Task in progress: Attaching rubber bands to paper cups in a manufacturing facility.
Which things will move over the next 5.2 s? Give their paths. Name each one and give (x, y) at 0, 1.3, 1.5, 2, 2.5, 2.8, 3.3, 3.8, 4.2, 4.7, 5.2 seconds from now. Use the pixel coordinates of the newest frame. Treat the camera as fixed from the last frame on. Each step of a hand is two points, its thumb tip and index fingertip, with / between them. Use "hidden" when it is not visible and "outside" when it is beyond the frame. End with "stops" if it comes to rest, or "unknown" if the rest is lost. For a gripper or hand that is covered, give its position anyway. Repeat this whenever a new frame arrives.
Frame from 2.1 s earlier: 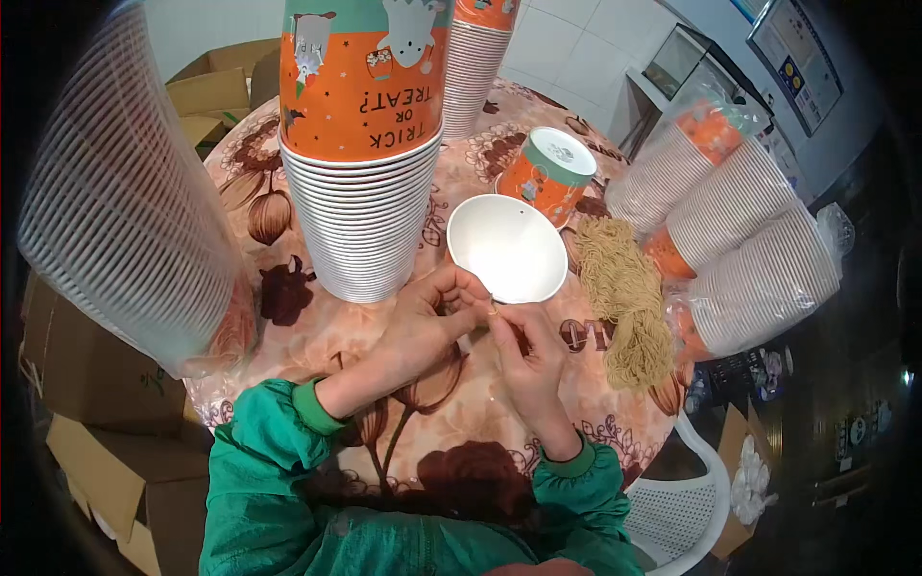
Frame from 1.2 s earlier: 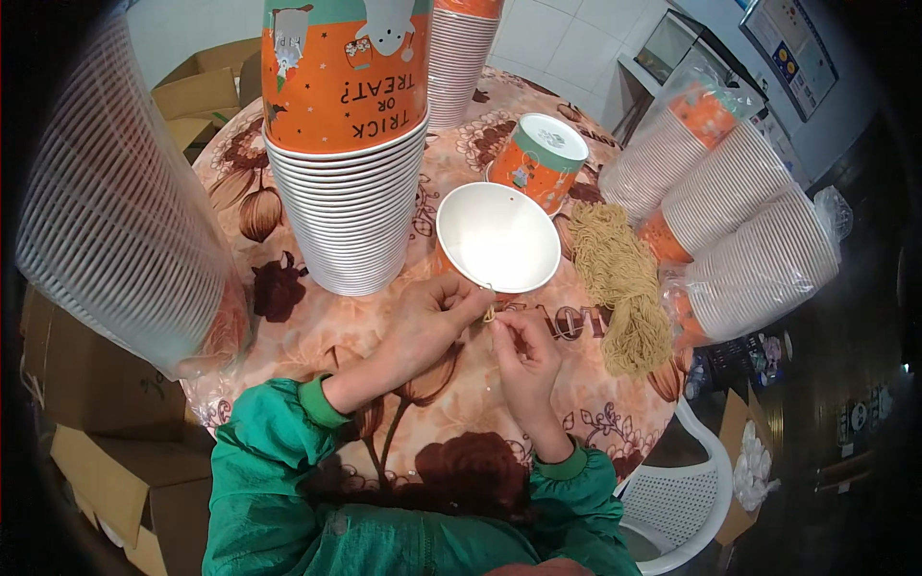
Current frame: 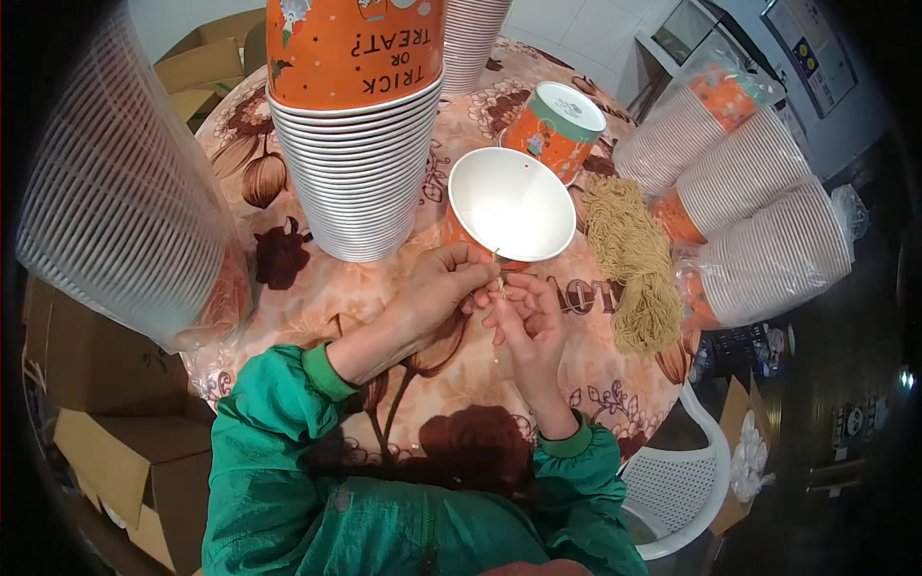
single length of tan twine: (500, 282) (500, 281) (506, 281) (501, 297) (500, 284) (503, 285) (499, 305) (497, 300) (494, 295) (491, 294) (486, 292)
left hand: (495, 266)/(495, 269) (492, 272)/(494, 273) (503, 280)/(504, 282) (500, 277)/(499, 281) (496, 282)/(489, 279) (499, 279)/(495, 281) (501, 280)/(500, 286) (498, 279)/(496, 286) (495, 275)/(491, 288) (489, 268)/(482, 286) (486, 263)/(479, 275)
right hand: (504, 300)/(513, 276) (504, 300)/(497, 294) (505, 301)/(498, 295) (522, 284)/(505, 282) (514, 284)/(502, 285) (511, 290)/(501, 294) (519, 300)/(501, 297) (506, 306)/(497, 304) (506, 307)/(496, 307) (499, 309)/(491, 312) (496, 310)/(491, 311)

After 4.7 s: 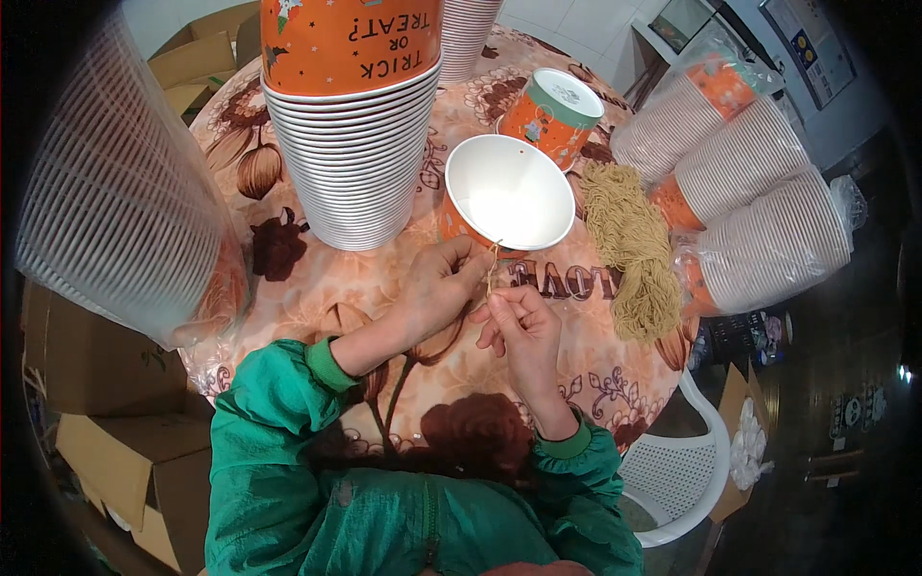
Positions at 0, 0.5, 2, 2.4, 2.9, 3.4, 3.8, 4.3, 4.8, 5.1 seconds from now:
orange Halloween paper cup with white interior: (506, 197) (506, 197) (506, 197) (517, 198) (513, 201) (524, 239) (521, 246) (528, 234) (527, 229) (507, 200)
single length of tan twine: (490, 281) (485, 278) (469, 303) (468, 303) (483, 303) (519, 244) (524, 259) (546, 236) (555, 234) (557, 215)
left hand: (488, 255)/(481, 272) (484, 249)/(478, 262) (495, 270)/(502, 272) (491, 250)/(500, 260) (511, 304)/(539, 285) (497, 239)/(476, 237) (491, 235)/(481, 231) (513, 292)/(483, 267) (489, 282)/(473, 254) (482, 259)/(470, 245)
right hand: (499, 295)/(490, 298) (495, 297)/(490, 298) (463, 354)/(454, 341) (456, 350)/(453, 340) (476, 364)/(468, 356) (575, 301)/(565, 283) (576, 289)/(568, 281) (583, 288)/(568, 280) (578, 281)/(565, 268) (572, 286)/(553, 277)

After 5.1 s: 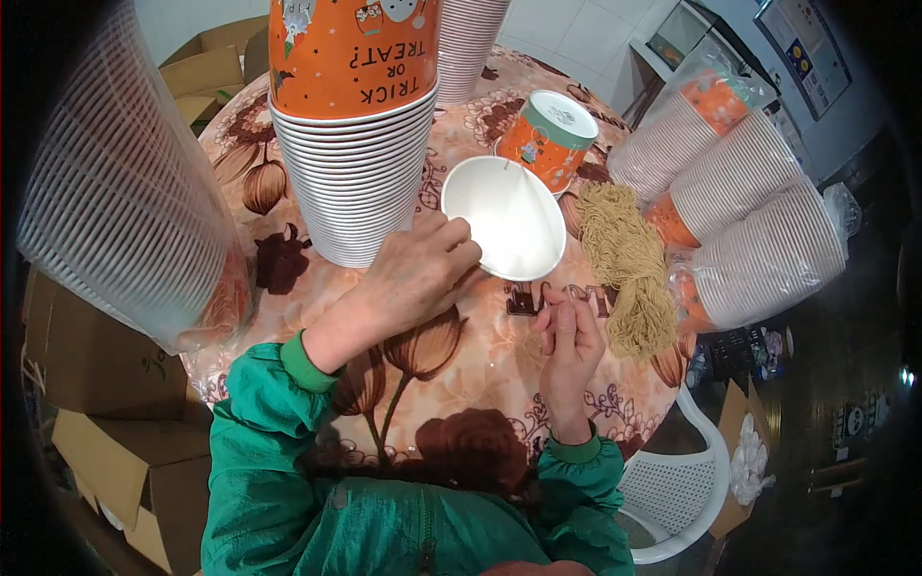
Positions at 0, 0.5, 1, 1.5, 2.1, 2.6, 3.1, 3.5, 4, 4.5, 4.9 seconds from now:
single length of tan twine: (552, 235) (536, 229) (540, 229) (546, 233) (537, 214) stops
left hand: (478, 277)/(466, 263) (513, 323)/(508, 296) (515, 341)/(503, 345) (477, 313)/(465, 311) (489, 318)/(476, 316) (480, 309)/(471, 308) (466, 264)/(473, 245) (469, 273)/(472, 257) (477, 283)/(479, 265) (484, 290)/(482, 274) (490, 278)/(480, 272)
right hand: (566, 303)/(547, 295) (569, 307)/(552, 309) (585, 301)/(571, 299) (576, 295)/(564, 285) (495, 329)/(504, 305) (498, 320)/(500, 310) (511, 303)/(513, 306) (512, 297)/(511, 304) (512, 295)/(509, 302) (512, 293)/(508, 299) (511, 289)/(507, 293)

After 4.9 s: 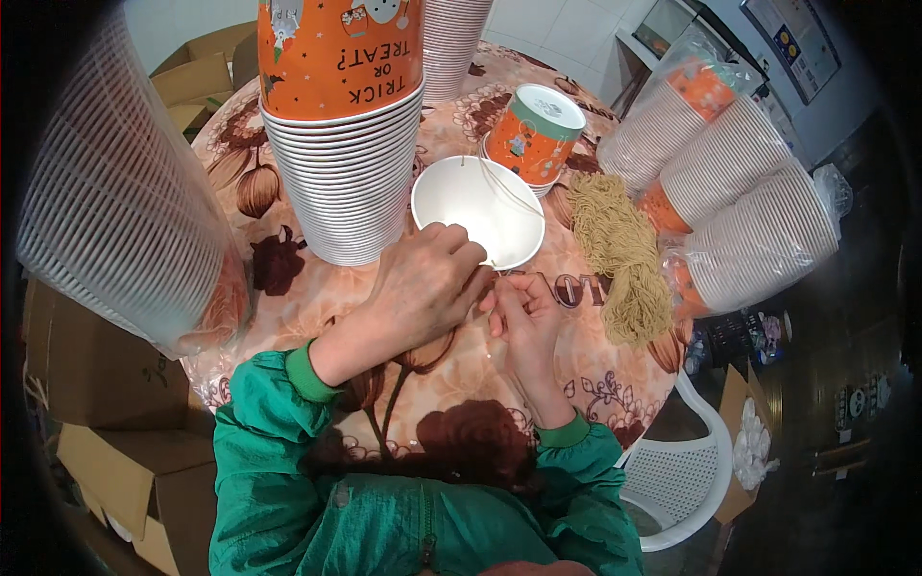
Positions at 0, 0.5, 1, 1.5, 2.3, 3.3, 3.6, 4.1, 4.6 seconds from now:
single length of tan twine: (524, 203) (527, 204) (526, 205) (526, 205) (503, 237) (508, 224) (512, 228) (507, 210) (527, 229)
left hand: (481, 270)/(472, 264) (487, 241)/(491, 237) (492, 257)/(484, 260) (486, 253)/(480, 257) (464, 276)/(467, 269) (444, 278)/(437, 272) (456, 287)/(450, 283) (492, 260)/(493, 266) (490, 260)/(488, 262)
right hand: (503, 280)/(499, 285) (500, 275)/(495, 280) (498, 275)/(494, 279) (497, 276)/(495, 280) (490, 311)/(497, 309) (468, 273)/(472, 271) (468, 277)/(472, 276) (494, 275)/(502, 272) (497, 272)/(503, 269)

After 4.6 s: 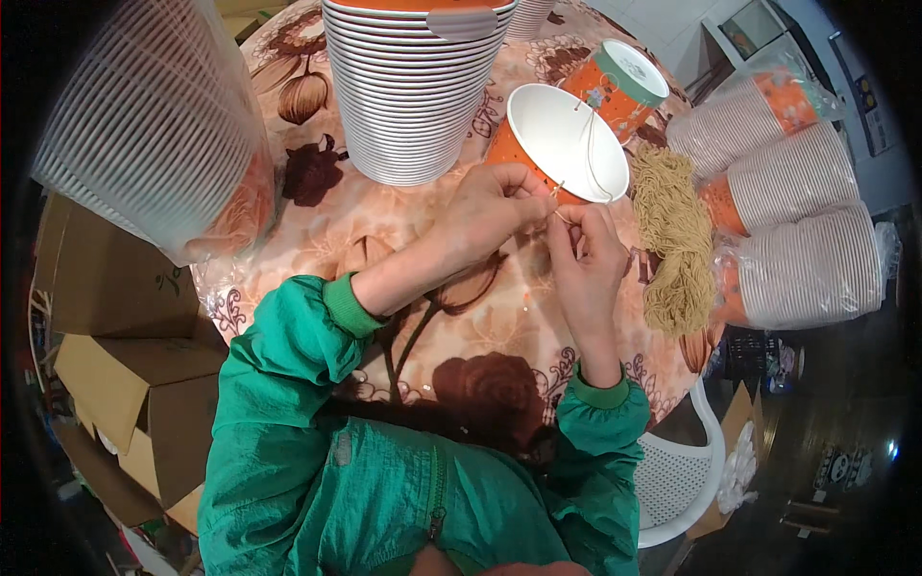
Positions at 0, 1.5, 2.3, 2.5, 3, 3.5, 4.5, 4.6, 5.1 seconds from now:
single length of tan twine: (596, 181) (584, 188) (578, 187) (584, 189) (582, 187) (587, 199) (580, 172) (581, 173) (578, 180)
left hand: (550, 206)/(547, 207) (540, 201)/(537, 200) (522, 185)/(515, 179) (524, 184)/(520, 180) (521, 181)/(517, 177) (534, 203)/(533, 201) (526, 195)/(525, 191) (525, 189)/(524, 188) (525, 197)/(523, 194)
right hand: (554, 220)/(561, 218) (559, 297)/(553, 268) (466, 339)/(490, 263) (517, 333)/(530, 259) (629, 276)/(573, 239) (581, 264)/(571, 256) (538, 200)/(541, 198) (535, 203)/(539, 201) (534, 220)/(539, 217)

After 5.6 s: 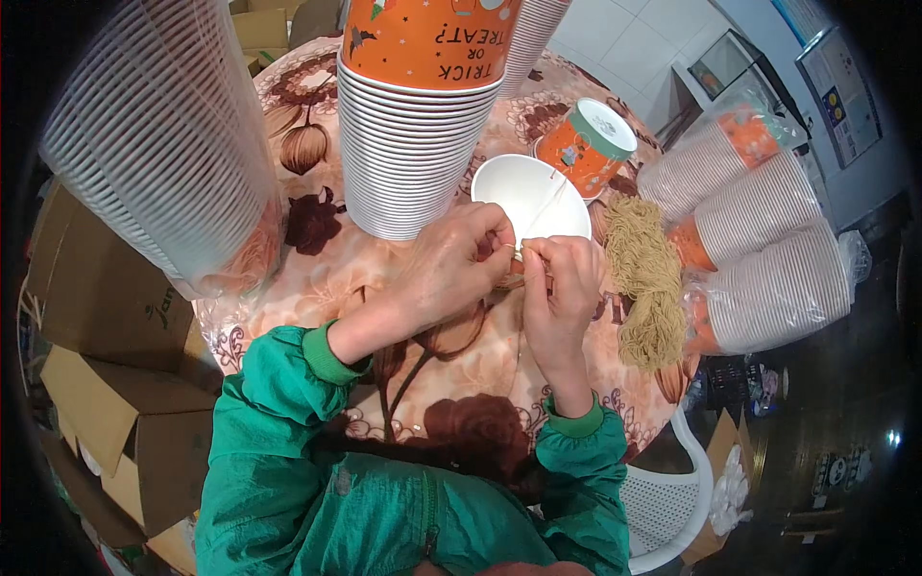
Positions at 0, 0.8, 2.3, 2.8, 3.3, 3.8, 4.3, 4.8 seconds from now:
single length of tan twine: (536, 219) (541, 214) (547, 221) (554, 233) (545, 241) (563, 255) stops
left hand: (507, 250)/(501, 241) (507, 251)/(515, 240) (512, 250)/(509, 248) (513, 256)/(518, 258) (518, 265)/(527, 268) (529, 277)/(537, 282) (532, 290)/(533, 296) (519, 292)/(537, 276)
right hand: (532, 253)/(536, 247) (533, 240)/(526, 241) (532, 259)/(533, 243) (536, 273)/(540, 256) (527, 283)/(535, 265) (550, 287)/(548, 282) (544, 297)/(547, 292) (543, 305)/(545, 303)

